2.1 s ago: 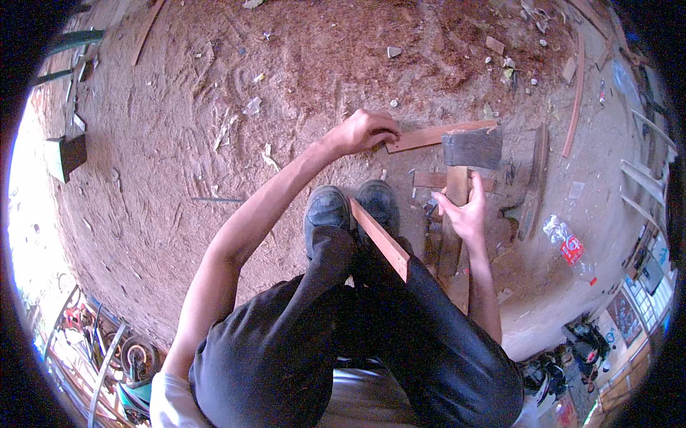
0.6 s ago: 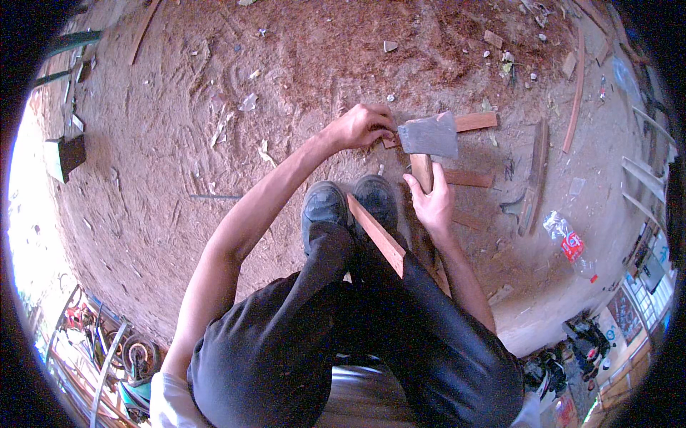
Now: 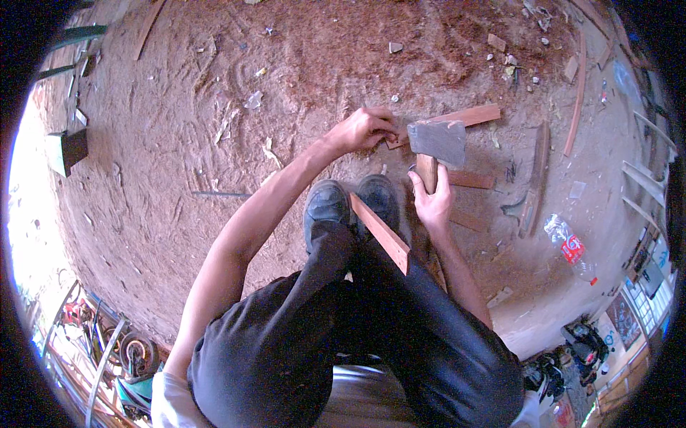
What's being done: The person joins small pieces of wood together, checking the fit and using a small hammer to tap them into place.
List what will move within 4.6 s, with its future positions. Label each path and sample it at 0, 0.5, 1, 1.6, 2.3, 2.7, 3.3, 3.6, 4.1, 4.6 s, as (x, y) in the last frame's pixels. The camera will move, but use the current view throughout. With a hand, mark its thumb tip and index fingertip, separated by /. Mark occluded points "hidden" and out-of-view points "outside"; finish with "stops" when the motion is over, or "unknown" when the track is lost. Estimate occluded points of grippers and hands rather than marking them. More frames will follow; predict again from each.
small hatchet with wooden handle: (431, 160) (417, 160) (431, 162) (421, 162) (462, 177) (475, 178) (476, 176) (468, 183) stops
left hand: (385, 139)/(399, 133) (379, 137)/(392, 133) (378, 139)/(392, 132) (375, 138)/(392, 132) (374, 122)/(378, 115) (325, 118)/(329, 117) (355, 218)/(352, 197) (378, 240)/(377, 216) (352, 227)/(383, 235) (369, 263)/(377, 278)
right hand: (410, 173)/(429, 160) (405, 174)/(424, 164) (410, 171)/(427, 161) (404, 175)/(424, 161) (447, 184)/(458, 184) (461, 192)/(476, 188) (467, 181)/(479, 184) (455, 181)/(465, 168) (416, 255)/(454, 218) (390, 287)/(406, 241)

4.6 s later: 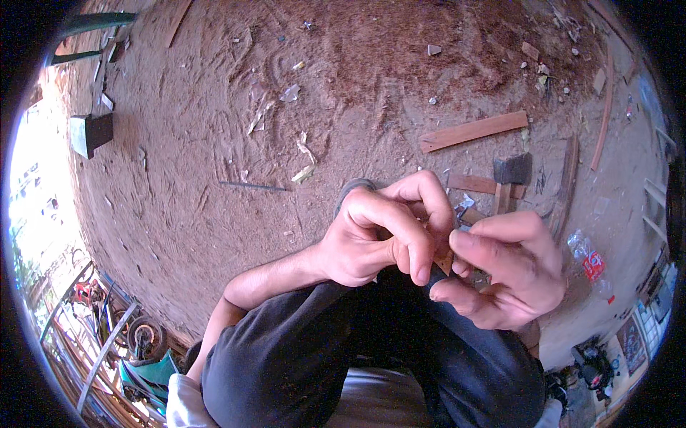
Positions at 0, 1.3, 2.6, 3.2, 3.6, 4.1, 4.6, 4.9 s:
reddish wooden slat with drilled holes: (474, 131) (545, 138) (500, 99) (501, 90) stops
wooden slat with angled end: (441, 258) (402, 179) (431, 76) (434, 67) (394, 69) stops
metal nail: hidden hidden (472, 68) (479, 60) stops
left hand: (421, 260)/(424, 276) (427, 207)/(428, 137) (459, 108)/(464, 49) (461, 100)/(465, 46) (474, 104)/(470, 47) (481, 106)/(474, 48) (484, 106)/(477, 56) (486, 104)/(477, 55)
right hand: (433, 287)/(459, 239) (567, 144)/(531, 96) (490, 112)/(488, 66) (493, 104)/(490, 58) unknown

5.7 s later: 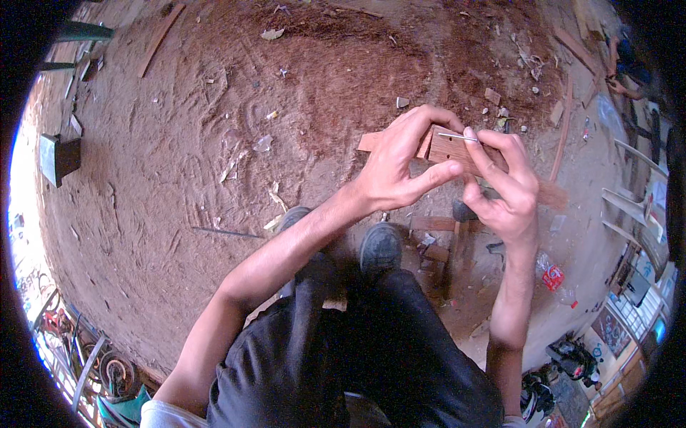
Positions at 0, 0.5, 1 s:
left hand: (459, 169)/(452, 129) (451, 148)/(444, 134) (456, 150)/(445, 136)

